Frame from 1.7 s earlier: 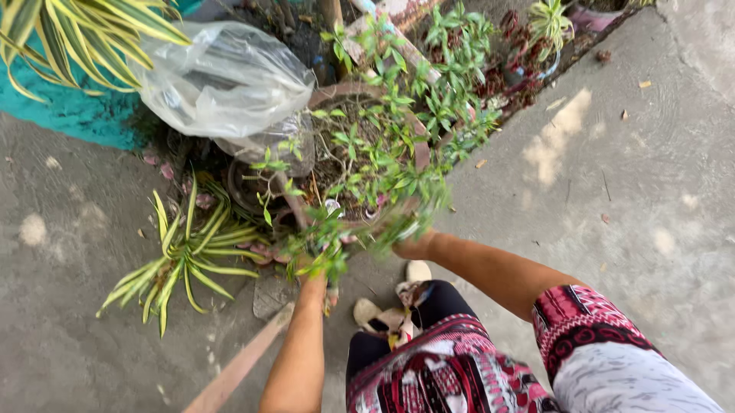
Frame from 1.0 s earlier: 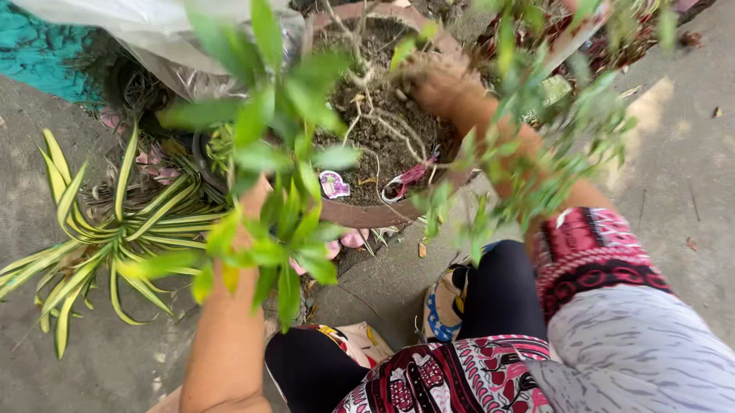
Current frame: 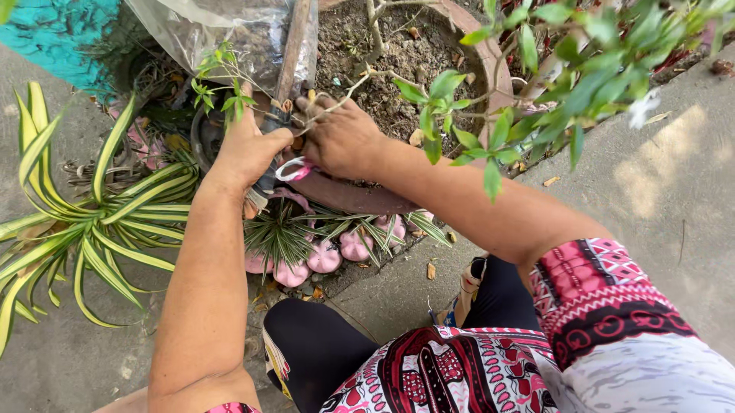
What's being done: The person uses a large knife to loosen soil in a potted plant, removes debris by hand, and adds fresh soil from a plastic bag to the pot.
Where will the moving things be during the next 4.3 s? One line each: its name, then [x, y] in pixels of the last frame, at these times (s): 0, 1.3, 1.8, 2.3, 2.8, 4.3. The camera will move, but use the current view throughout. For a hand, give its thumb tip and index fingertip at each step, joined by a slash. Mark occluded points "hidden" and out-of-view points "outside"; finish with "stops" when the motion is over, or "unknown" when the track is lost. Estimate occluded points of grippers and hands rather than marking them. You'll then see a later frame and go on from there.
large knife with wrapped handle: [281, 106] [283, 100] [272, 92] [278, 91] [276, 95] [279, 84]
pink and white plastic strip: [295, 170] [454, 164] hidden hidden hidden hidden
left hand: [286, 137]/[242, 84] [282, 135]/[254, 83] [284, 136]/[268, 87] [284, 133]/[261, 84] [282, 134]/[258, 80] [289, 131]/[269, 67]
right hand: [307, 152]/[302, 124] [449, 142]/[445, 124] [499, 84]/[484, 67] [430, 54]/[418, 34] [437, 147]/[430, 140] [506, 106]/[512, 90]

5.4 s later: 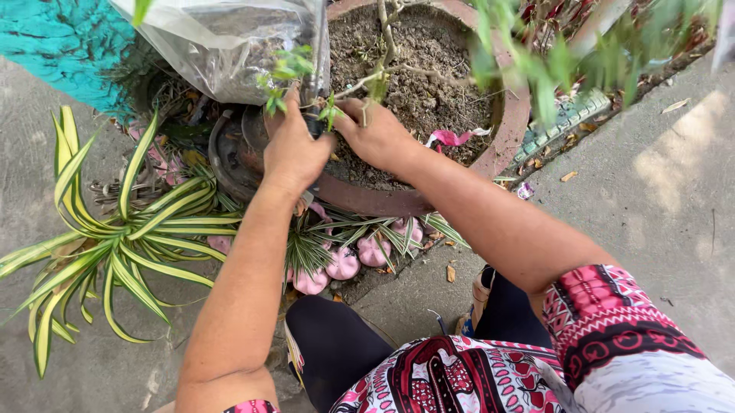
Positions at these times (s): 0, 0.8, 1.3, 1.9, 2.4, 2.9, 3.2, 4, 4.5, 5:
large knife with wrapped handle: [316, 109] [338, 96] [346, 90] [355, 89] [350, 95] [365, 115] [338, 98] [214, 36] [265, 64] [302, 103]
clear plastic bag of soil: [230, 46] [236, 38] [220, 104] [201, 181] [196, 214] [199, 207] stops
pink and white plastic strip: [451, 138] [451, 138] [451, 138] [451, 138] [451, 138] [451, 138] hidden hidden [334, 143] [433, 137]
left hand: [330, 134]/[289, 83] [179, 14]/[161, 15] unknown
right hand: [332, 119]/[336, 104] [319, 117]/[329, 103] [329, 105]/[339, 95] [336, 114]/[346, 98] [334, 120]/[360, 64] [382, 157]/[367, 84] [437, 156]/[417, 128] [311, 68]/[320, 44] [351, 172]/[349, 165] [477, 166]/[462, 156]

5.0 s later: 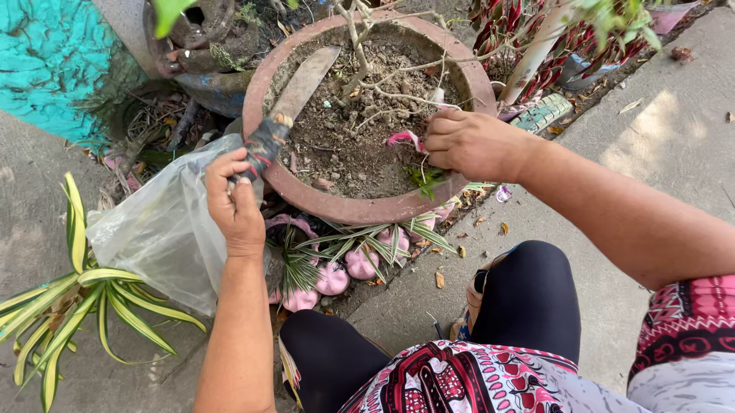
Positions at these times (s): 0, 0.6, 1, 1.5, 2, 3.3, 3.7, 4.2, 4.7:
large knife with wrapped handle: [279, 119] [292, 119] [292, 119] [292, 119] [292, 119] [342, 129] [390, 144] [541, 145] [552, 71]
pink and white plastic strip: [404, 139] [407, 142] [422, 125] [433, 70] [446, 80] hidden hidden [502, 172] [502, 172]
left hand: [243, 180]/[243, 166] [318, 185]/[320, 170] [425, 60]/[431, 34] [409, 30]/outside [394, 100]/[412, 79] [331, 150]/[337, 142] [317, 130]/[313, 108] [325, 119]/[315, 106] [334, 101]/[324, 84]
right hand: [448, 166]/[433, 159] [432, 162]/[418, 154] [443, 146]/[451, 139] [407, 115]/[415, 83] [460, 121]/[442, 110] [342, 127]/[342, 154] [403, 184]/[428, 150] [576, 179]/[592, 143] [552, 96]/[553, 74]

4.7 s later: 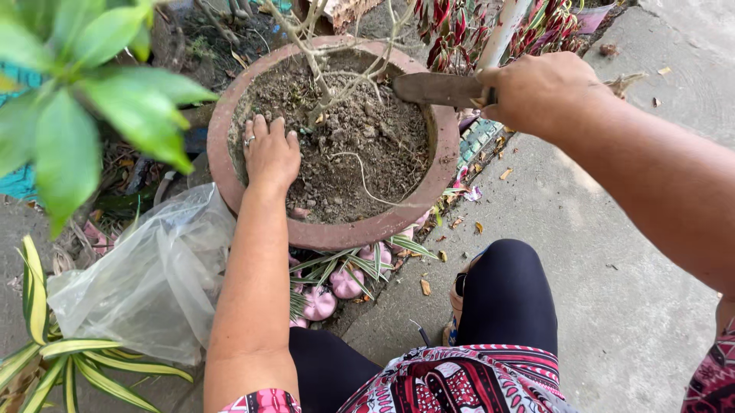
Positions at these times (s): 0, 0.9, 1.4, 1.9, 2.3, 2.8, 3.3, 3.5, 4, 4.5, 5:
large knife with wrapped handle: [488, 91] [486, 114] [489, 68] [490, 57] [491, 119] [435, 65] [442, 74] [445, 74] [419, 77] [501, 73] [466, 62]
left hand: [292, 133]/[280, 118] [292, 142]/[291, 131] [289, 144]/[290, 126] [291, 141]/[294, 122] [302, 133]/[296, 109] [297, 140]/[302, 122] [288, 140]/[291, 122] [291, 138]/[294, 123] [290, 135]/[293, 121] [294, 137]/[296, 122] [294, 138]/[298, 125]
right hand: [493, 110]/[492, 89] [493, 138]/[481, 117] [624, 27]/[540, 33] [483, 51]/[495, 29] [494, 99]/[499, 91] [426, 64]/[440, 46] [435, 83]/[448, 63] [443, 66]/[455, 49] [412, 82]/[422, 65] [496, 67]/[508, 49] [465, 60]/[471, 40]

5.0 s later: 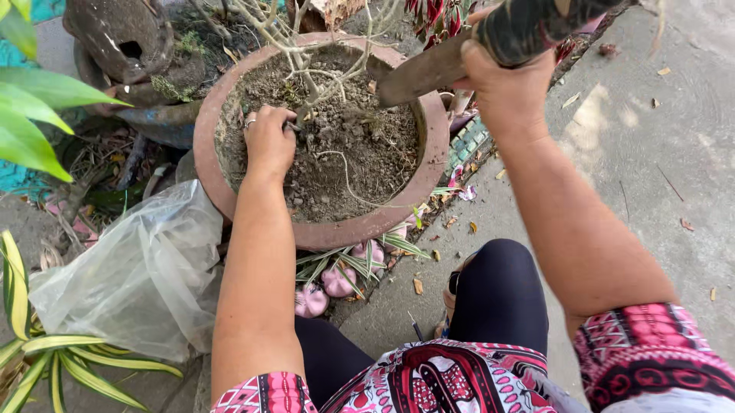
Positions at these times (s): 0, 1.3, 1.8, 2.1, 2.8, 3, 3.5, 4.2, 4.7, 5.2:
large knife with wrapped handle: [471, 52] [498, 87] [476, 48] [466, 81] [416, 75] [466, 63] [520, 98] [427, 95] [470, 56] [514, 108]
left hand: [290, 129]/[294, 114] [287, 129]/[293, 115] [290, 121]/[291, 110] [286, 116]/[286, 107] [279, 124]/[283, 110] [282, 125]/[284, 114] [279, 125]/[282, 114] [276, 123]/[281, 112] [285, 125]/[288, 114] [299, 127]/[302, 104]
right hand: [468, 52]/[475, 31] [502, 76]/[510, 66] [466, 41]/[483, 21] [455, 77]/[474, 61] [405, 77]/[422, 60] [455, 67]/[469, 50] [523, 82]/[562, 22] [416, 84]/[431, 37] [470, 20]/outside [589, 70]/[568, 67]

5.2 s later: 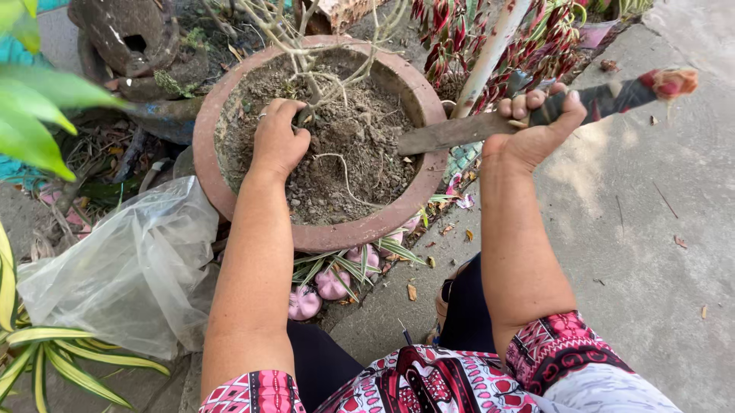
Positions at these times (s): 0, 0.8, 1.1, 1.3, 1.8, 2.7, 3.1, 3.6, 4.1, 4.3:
large knife with wrapped handle: [511, 120] [471, 104] [473, 114] [457, 79] [394, 41] [382, 30] [393, 14] [408, 55] [390, 28] [383, 33]
left hand: [298, 130]/[303, 108] [303, 125]/[301, 115] [297, 131]/[298, 120] [287, 122]/[284, 108] [266, 127]/[256, 105] [266, 127]/[259, 104] [269, 130]/[261, 112] [274, 130]/[271, 114] [271, 131]/[266, 113] [272, 134]/[264, 112]
right hand: [585, 86]/[565, 82] [515, 78]/[506, 66] [490, 98]/[498, 82] [464, 74]/[485, 52] [397, 16]/[400, 16] [370, 7]/[376, 16] outside/[390, 1] [399, 38]/[414, 41] [379, 4]/[380, 13] [368, 16]/[373, 28]

